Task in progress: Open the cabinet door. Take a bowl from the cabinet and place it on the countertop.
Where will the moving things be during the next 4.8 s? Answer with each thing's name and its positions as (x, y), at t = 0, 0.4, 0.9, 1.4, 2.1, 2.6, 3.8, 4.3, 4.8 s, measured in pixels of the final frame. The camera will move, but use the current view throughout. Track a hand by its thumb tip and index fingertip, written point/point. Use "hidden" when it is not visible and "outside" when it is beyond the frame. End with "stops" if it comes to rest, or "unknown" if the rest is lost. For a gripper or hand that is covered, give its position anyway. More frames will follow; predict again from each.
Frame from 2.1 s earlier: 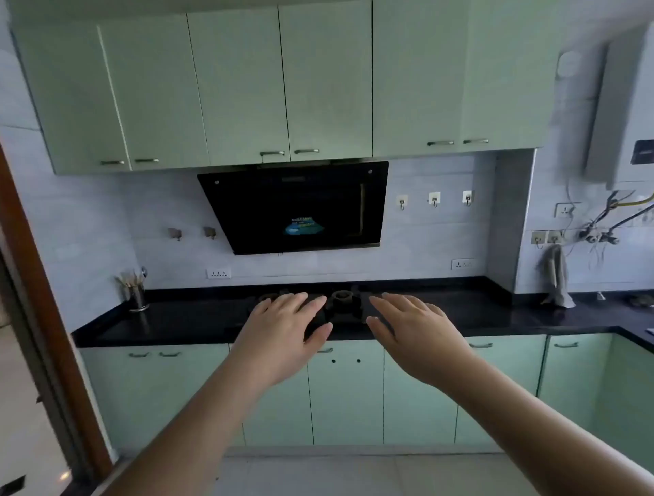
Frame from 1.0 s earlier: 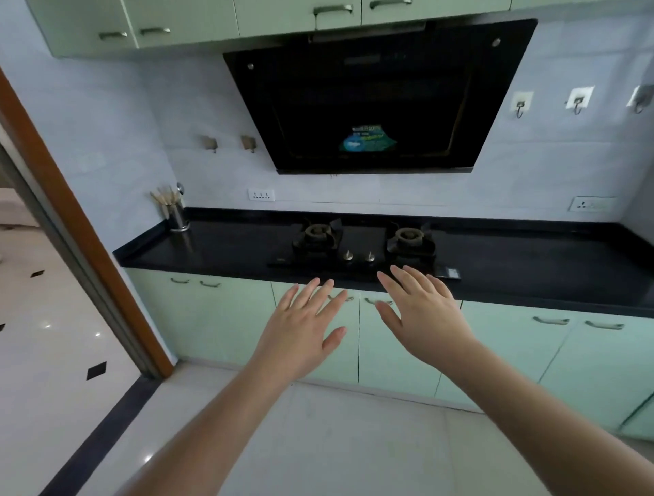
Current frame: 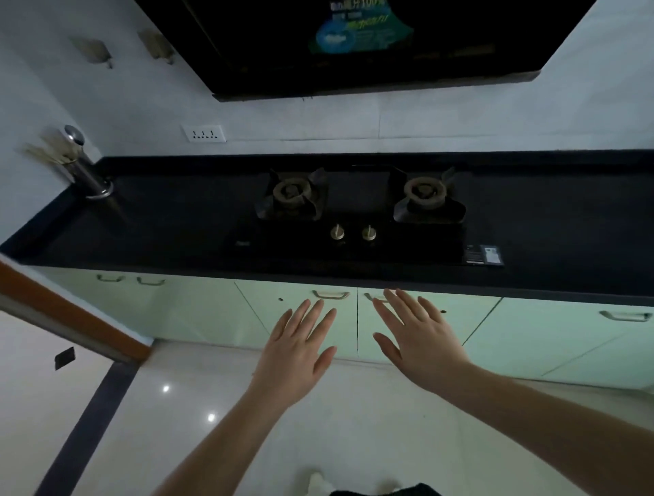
light green cabinet door: (305, 322) (305, 322) (305, 322) (305, 322) (300, 328) (284, 337) (269, 344) (253, 352) (229, 360)
light green cabinet door: (414, 329) (414, 329) (414, 329) (414, 329) (432, 339) (449, 357) (493, 378) stops
left hand: (332, 347)/(329, 315) (303, 320)/(308, 294) (328, 320)/(328, 302) (340, 312)/(334, 293) (334, 337)/(329, 321) (298, 376)/(302, 352) (290, 402)/(286, 391) (233, 431)/(232, 408) (177, 443)/(180, 411)
right hand: (378, 331)/(381, 303) (342, 313)/(354, 296) (355, 315)/(362, 295) (368, 312)/(376, 295) (372, 349)/(384, 334) (387, 374)/(403, 379) (461, 431)/(470, 406) (371, 411)/(381, 379) (301, 412)/(312, 375)

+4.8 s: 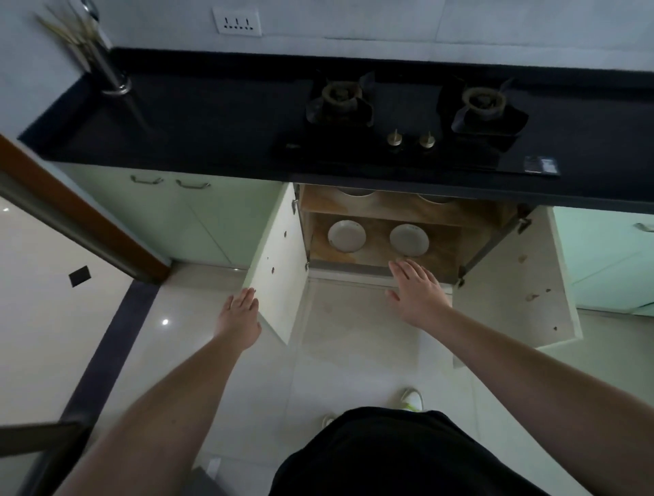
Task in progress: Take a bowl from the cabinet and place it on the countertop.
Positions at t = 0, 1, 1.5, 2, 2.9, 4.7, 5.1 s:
light green cabinet door: (278, 264) (274, 251) stops
shallow white bowl with 'Life' print: (357, 192) (357, 192) (357, 192) (357, 192) (357, 192) (358, 201) (360, 207)
left hand: (259, 318)/(254, 293) (345, 240)/(341, 217) (351, 226)/(345, 209) (346, 231)/(341, 216) (348, 218)/(343, 209) (323, 187)/(332, 190) (321, 194)/(333, 196)
right hand: (386, 286)/(393, 257) (379, 242)/(387, 216) (377, 227)/(383, 208) (369, 226)/(372, 210) (362, 222)/(365, 211) (387, 191)/(383, 192) (395, 196)/(387, 197)

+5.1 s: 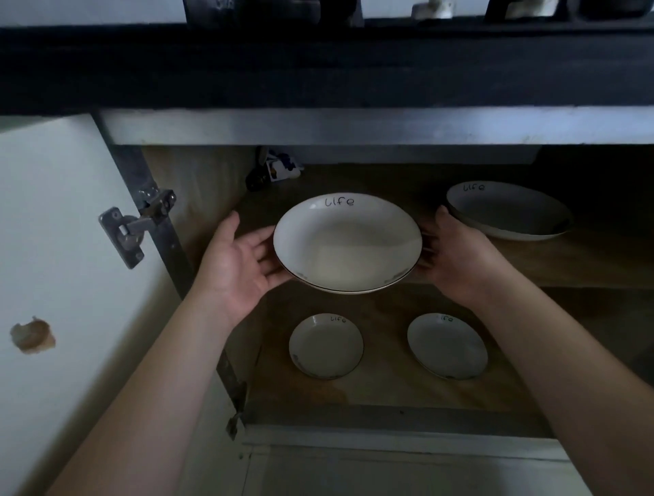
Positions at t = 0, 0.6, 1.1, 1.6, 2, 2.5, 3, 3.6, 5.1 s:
shallow white bowl with 'Life' print: (347, 242) (362, 277) hidden hidden hidden hidden hidden hidden outside
left hand: (240, 219)/(279, 232) (184, 272)/(262, 277) unknown
right hand: (437, 211)/(411, 223) (479, 236)/(436, 258) unknown

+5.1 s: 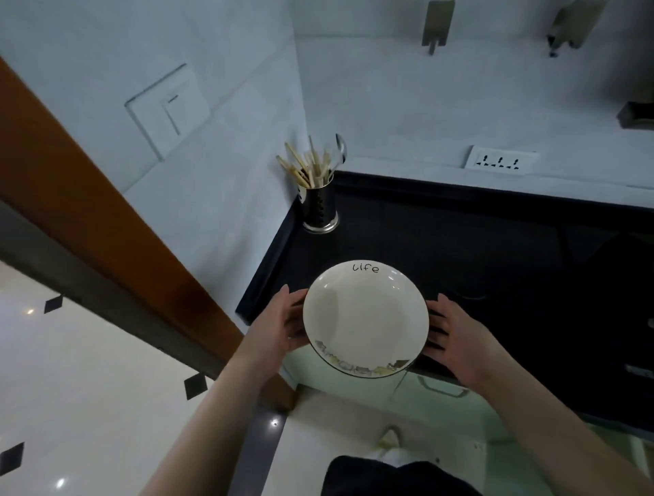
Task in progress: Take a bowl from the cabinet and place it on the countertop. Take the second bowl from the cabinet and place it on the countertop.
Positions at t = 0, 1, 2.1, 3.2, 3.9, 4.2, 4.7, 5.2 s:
shallow white bowl with 'Life' print: (366, 318) (348, 282) (351, 266) stops
left hand: (287, 287)/(312, 295) (315, 252)/(320, 255) (313, 246)/(314, 249) (337, 256)/(343, 229) outside/(607, 434) outside unknown
right hand: (435, 297)/(417, 305) (387, 258)/(383, 273) (392, 255)/(396, 261) (385, 269)/(408, 248) outside unknown

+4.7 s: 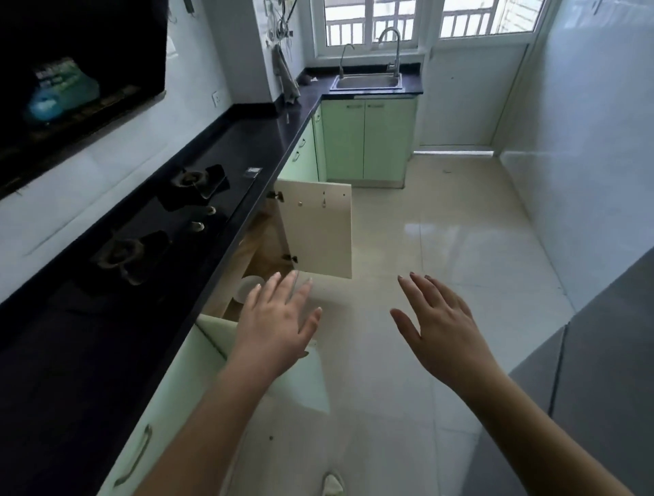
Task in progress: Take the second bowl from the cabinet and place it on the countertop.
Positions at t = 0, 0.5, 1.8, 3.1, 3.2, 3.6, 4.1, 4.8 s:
left hand: (317, 308)/(309, 274) (334, 242)/(330, 220) (333, 186)/(320, 179) (295, 175)/(276, 186) (295, 179)/(275, 190) (292, 204)/(276, 211) (275, 240)/(262, 244) (250, 269)/(238, 270)
right hand: (396, 309)/(402, 275) (401, 251)/(412, 228) (386, 164)/(381, 160) (298, 160)/(285, 158) (299, 164)/(286, 162) (303, 190)/(290, 188) (277, 224)/(267, 221) (256, 257)/(247, 254)

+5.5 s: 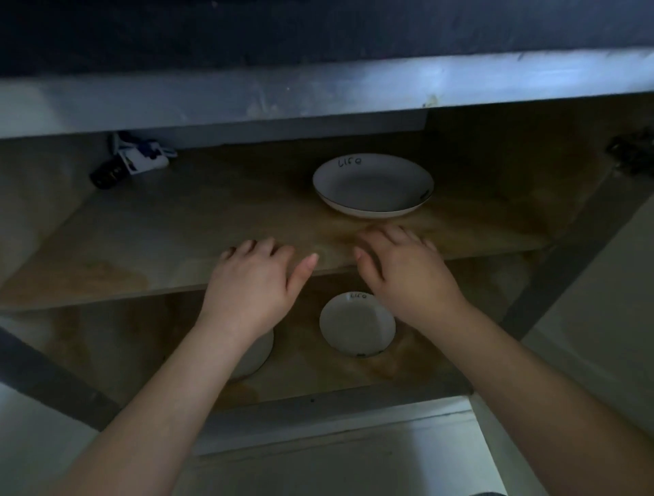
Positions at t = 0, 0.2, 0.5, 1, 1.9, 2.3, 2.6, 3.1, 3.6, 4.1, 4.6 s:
shallow white bowl with 'Life' print: (373, 185) (373, 185) (373, 185) (376, 196) (347, 236) (321, 304) (278, 311) hidden hidden hidden hidden
left hand: (313, 250)/(292, 257) (331, 225)/(320, 216) (318, 190)/(317, 181) (297, 167)/(307, 179) (236, 193)/(275, 217) (194, 261)/(246, 266) (130, 282)/(201, 276) unknown
right hand: (357, 248)/(357, 234) (378, 225)/(381, 195) (374, 226)/(374, 206) (454, 175)/(446, 177) (456, 194)/(422, 209) (436, 256)/(402, 258) (397, 305)/(370, 291) unknown

